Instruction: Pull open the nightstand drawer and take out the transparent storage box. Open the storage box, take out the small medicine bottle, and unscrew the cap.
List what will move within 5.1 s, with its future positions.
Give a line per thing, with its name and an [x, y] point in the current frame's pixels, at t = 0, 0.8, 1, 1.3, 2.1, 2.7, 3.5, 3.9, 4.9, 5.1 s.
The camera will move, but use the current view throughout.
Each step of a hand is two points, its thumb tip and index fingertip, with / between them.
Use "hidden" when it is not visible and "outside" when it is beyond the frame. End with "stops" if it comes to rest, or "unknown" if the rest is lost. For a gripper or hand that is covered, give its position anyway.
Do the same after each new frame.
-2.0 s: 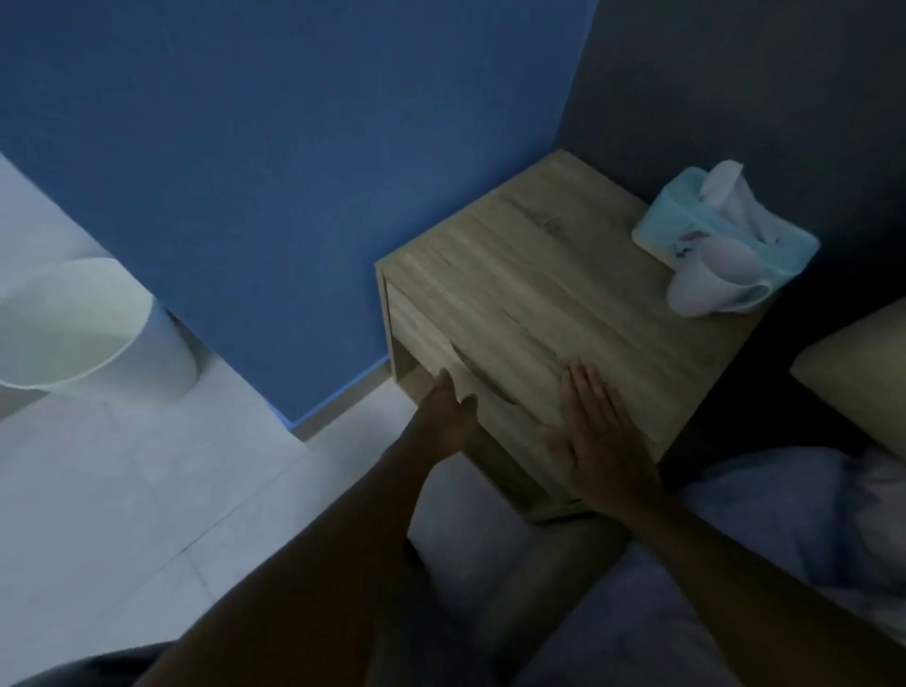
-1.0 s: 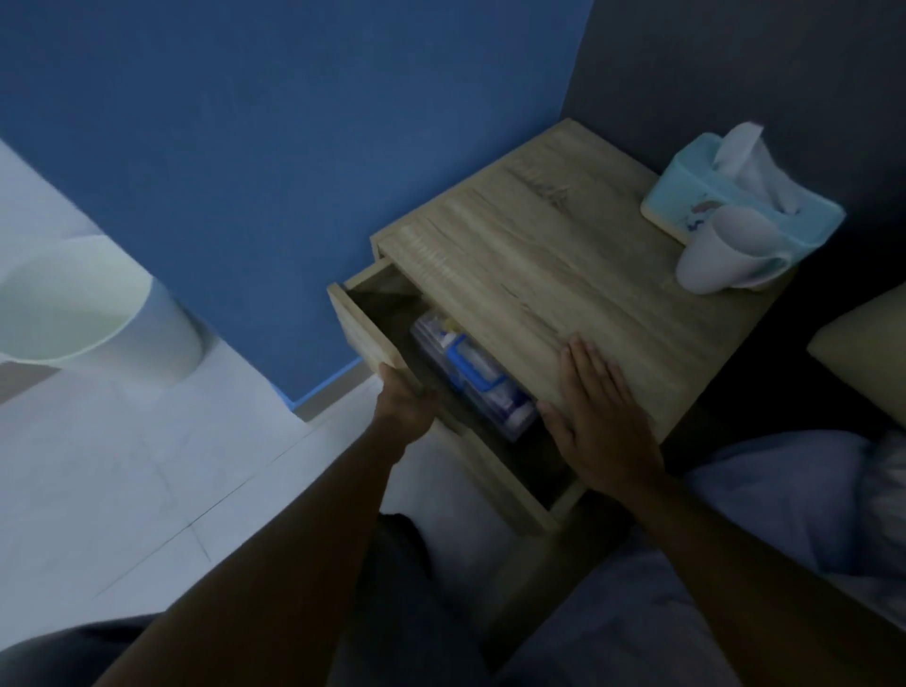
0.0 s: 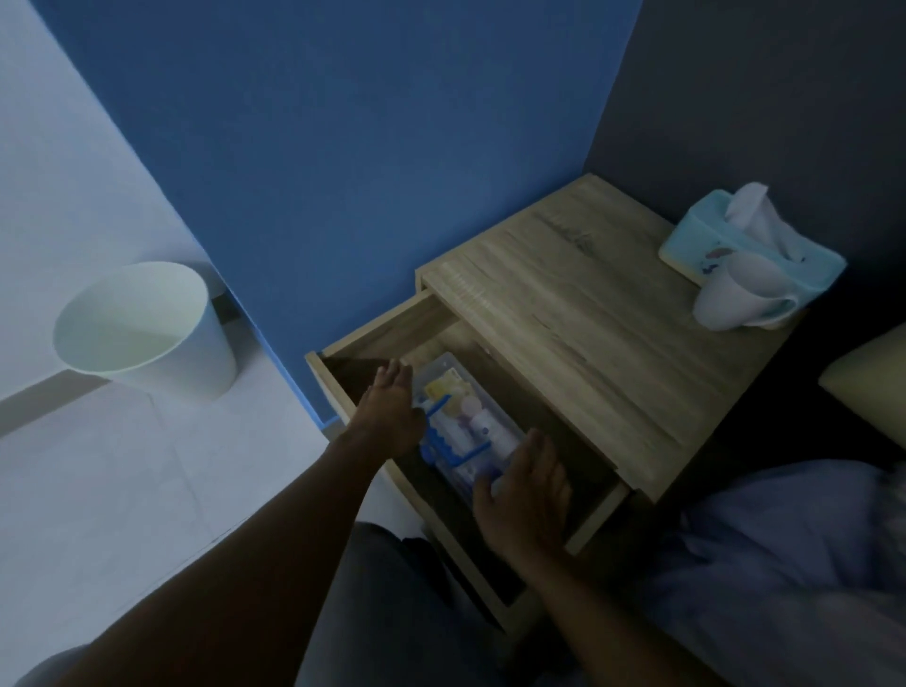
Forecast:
transparent storage box with blue handle: [464, 425] [449, 403] [444, 344] [487, 294] [517, 257] [516, 251] [522, 256] stops
pink round bottle cap: [471, 405] [471, 405] [471, 405] [471, 405] [471, 405] [471, 405] [471, 405] [471, 405] [501, 250] [507, 221]
left hand: [424, 413]/[409, 357] [372, 339]/[371, 340] [361, 276]/[357, 280] [422, 243]/[404, 247] [456, 269]/[421, 241] [513, 267]/[495, 285] [460, 289]/[463, 258] [471, 301]/[472, 243] [461, 312]/[473, 245] [459, 314]/[472, 245]
right hand: [476, 470]/[531, 426] [508, 426]/[526, 419] [521, 348]/[542, 343] [566, 274]/[571, 293] [578, 239]/[615, 221] [546, 306]/[578, 223] [575, 243]/[592, 195] [607, 208]/[645, 173] [499, 236]/[521, 211] [492, 230]/[509, 211]

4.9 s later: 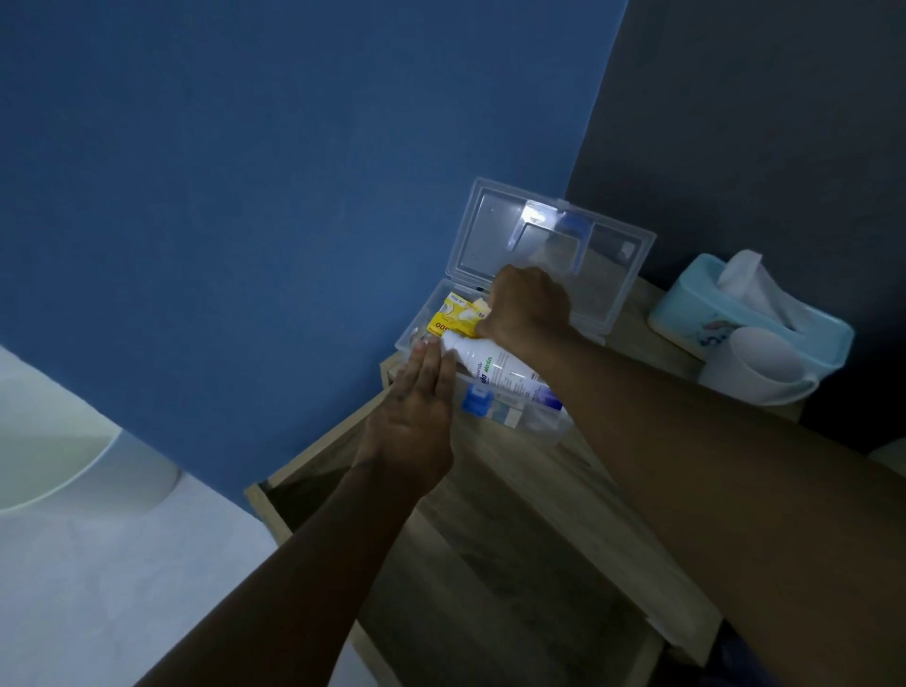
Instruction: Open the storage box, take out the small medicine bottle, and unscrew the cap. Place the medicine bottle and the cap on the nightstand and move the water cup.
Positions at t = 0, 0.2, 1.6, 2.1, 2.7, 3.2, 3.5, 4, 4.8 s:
small clear medicine bottle: hidden hidden [649, 392] [667, 396] [692, 421] [643, 464] [632, 464] [639, 472] [639, 472]
pink round bottle cap: [485, 307] [483, 305] [716, 400] [731, 397] [835, 345] [697, 502] [690, 513] stops
left hand: [439, 422]/[447, 341] [436, 425]/[447, 342] [662, 380]/[700, 380] [674, 393]/[707, 391] [723, 433]/[707, 400] [671, 471]/[652, 448] [659, 465]/[638, 451] [636, 509]/[610, 446] [598, 537]/[584, 470]
right hand: [476, 324]/[499, 294] [468, 319]/[485, 295] [720, 393]/[702, 371] [720, 404]/[695, 364] [811, 369]/[818, 336] [691, 516]/[702, 520] [686, 533]/[692, 508] [721, 516]/[712, 492] [730, 397]/[778, 338]

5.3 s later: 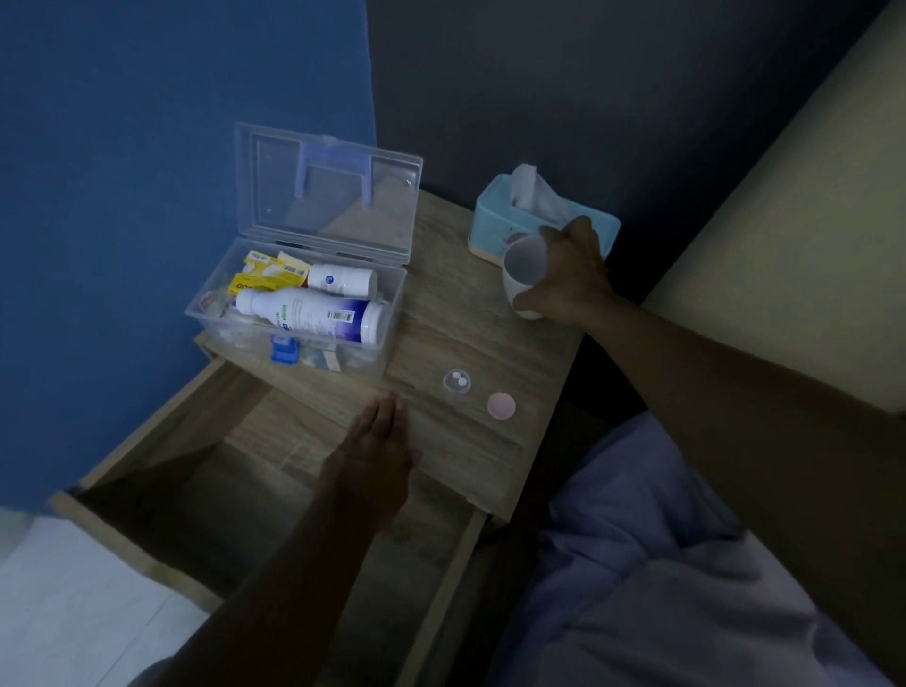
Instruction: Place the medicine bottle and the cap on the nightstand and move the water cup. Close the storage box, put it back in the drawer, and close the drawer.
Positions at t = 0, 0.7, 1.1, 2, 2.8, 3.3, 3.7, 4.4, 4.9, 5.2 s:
transparent storage box with blue handle: [302, 303] [302, 303] [302, 303] [292, 303] [284, 302] [290, 295] stops
white mug: [528, 275] [501, 330] [497, 329] [507, 331] stops
left hand: [421, 443]/[404, 388] [417, 444]/[400, 391] [407, 448]/[399, 399] [224, 351]/[190, 298] [220, 364]/[175, 275] [240, 352]/[205, 274] [266, 371]/[223, 326] [280, 352]/[273, 346] [282, 344]/[280, 331] [273, 346]/[256, 316]
right hand: [513, 305]/[542, 234] [487, 362]/[505, 294] [479, 370]/[509, 276] [396, 172]/[403, 148] [353, 347]/[340, 307] stops

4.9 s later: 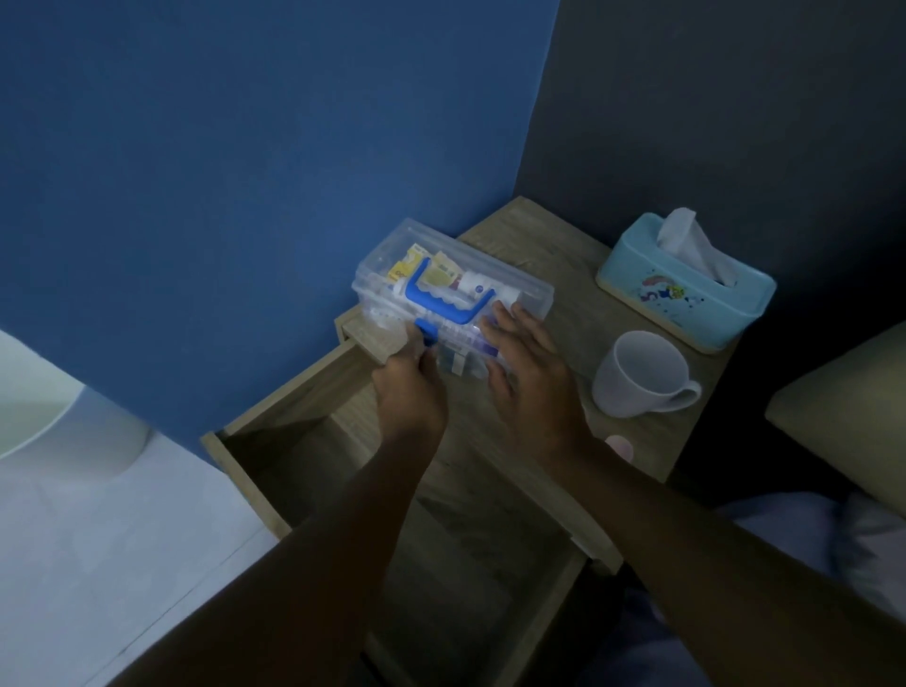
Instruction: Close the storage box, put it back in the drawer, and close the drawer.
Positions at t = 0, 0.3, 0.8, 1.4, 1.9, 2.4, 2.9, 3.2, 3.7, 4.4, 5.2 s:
wooden nightstand drawer: [418, 510] [418, 510] [418, 510] [418, 510] [418, 510] [418, 510] [418, 510] [418, 510] [402, 516] [430, 471] [434, 443]
transparent storage box with blue handle: [452, 297] [452, 297] [453, 302] [436, 349] [400, 488] [409, 505] [413, 505] [402, 513] [402, 513] [402, 513] hidden
left hand: [427, 343]/[424, 329] [421, 343]/[408, 311] [393, 268]/[368, 267] [356, 285]/[339, 288] [345, 434]/[303, 422] [362, 462]/[352, 446] [356, 467]/[346, 442] [310, 485]/[268, 418] [317, 528]/[235, 446] [429, 471]/[399, 443] [463, 439]/[435, 413]
right hand: [495, 358]/[490, 320] [493, 358]/[487, 320] [512, 295]/[527, 299] [502, 364]/[535, 335] [459, 520]/[502, 470] [455, 538]/[504, 498] [450, 533]/[509, 490] [468, 524]/[482, 472] [528, 501]/[532, 446] [531, 496]/[532, 443] [534, 495]/[532, 444]

